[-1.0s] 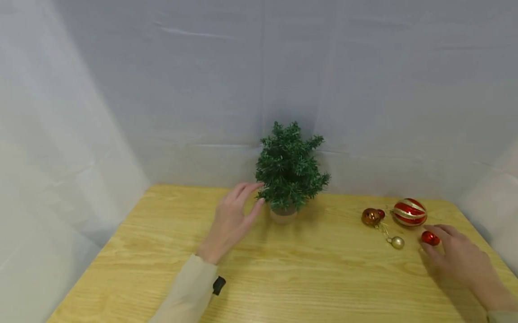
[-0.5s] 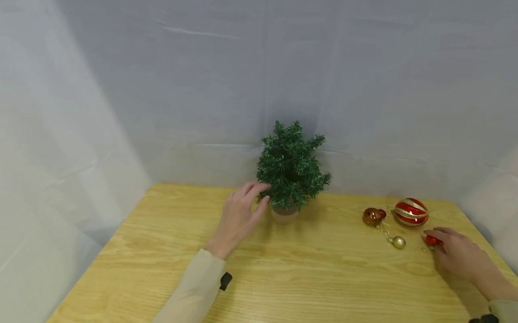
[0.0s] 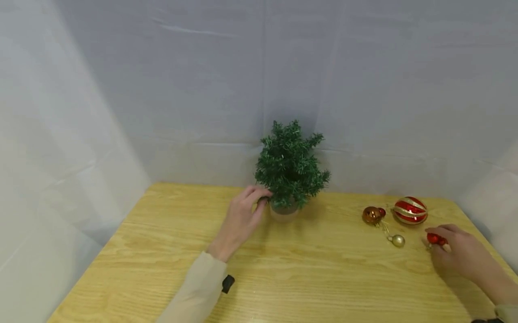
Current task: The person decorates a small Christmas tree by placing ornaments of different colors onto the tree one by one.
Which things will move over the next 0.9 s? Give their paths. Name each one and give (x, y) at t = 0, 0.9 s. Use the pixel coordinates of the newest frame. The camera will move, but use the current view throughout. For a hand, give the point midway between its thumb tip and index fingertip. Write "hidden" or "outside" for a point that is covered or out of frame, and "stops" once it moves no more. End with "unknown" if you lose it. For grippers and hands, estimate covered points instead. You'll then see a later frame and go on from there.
shiny red ball ornament: (435, 238) (395, 196)
right hand: (416, 237) (377, 200)

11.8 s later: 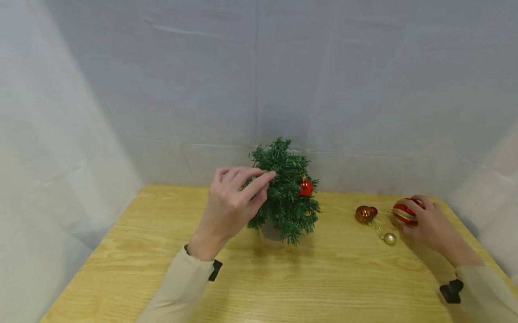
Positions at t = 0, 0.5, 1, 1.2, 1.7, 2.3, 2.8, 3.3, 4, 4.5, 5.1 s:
large red and gold striped ornament: (408, 212) (408, 208) (404, 210) (402, 210) (396, 209) (388, 207) (378, 210) (370, 214) (358, 215) (352, 216) (346, 218)
left hand: (263, 179) (264, 179) (264, 178) (264, 178) (263, 178) (265, 179) (265, 179) (264, 183) (280, 205) (299, 222) (303, 222)
right hand: (388, 214) (388, 209) (384, 211) (383, 212) (377, 212) (371, 212) (363, 216) (356, 221) (345, 224) (340, 227) (334, 229)

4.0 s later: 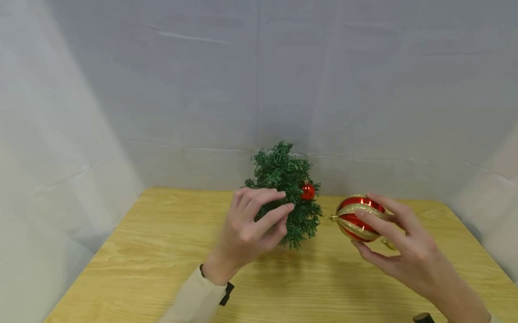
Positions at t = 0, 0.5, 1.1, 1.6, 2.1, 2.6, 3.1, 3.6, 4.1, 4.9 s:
large red and gold striped ornament: (360, 219) (354, 221) (348, 222) (348, 224) (346, 226) (354, 232) (355, 236) (353, 231) (354, 231) (319, 259)
left hand: (282, 209) (301, 226) (305, 226) (303, 228) (303, 228) (300, 228) (303, 235) (304, 239) (304, 237) (303, 235)
right hand: (347, 228) (342, 231) (336, 233) (335, 234) (332, 236) (333, 238) (322, 236) (318, 236) stops

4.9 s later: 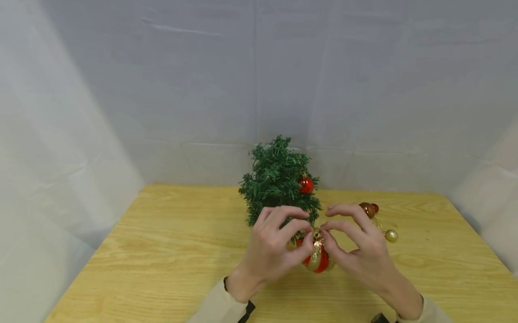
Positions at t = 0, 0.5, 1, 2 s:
large red and gold striped ornament: (317, 252) (314, 255) (303, 248) (269, 219)
left hand: (301, 228) (299, 229) (287, 219) (255, 187)
right hand: (315, 229) (314, 231) (300, 220) (266, 188)

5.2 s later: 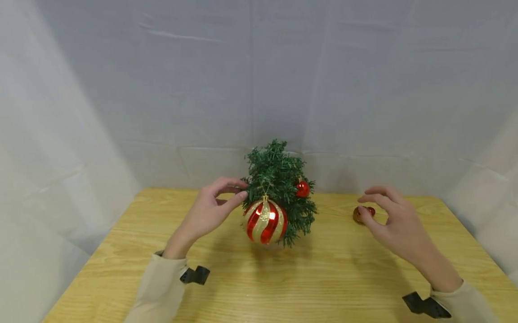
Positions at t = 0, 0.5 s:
right hand: (350, 206) (369, 218)

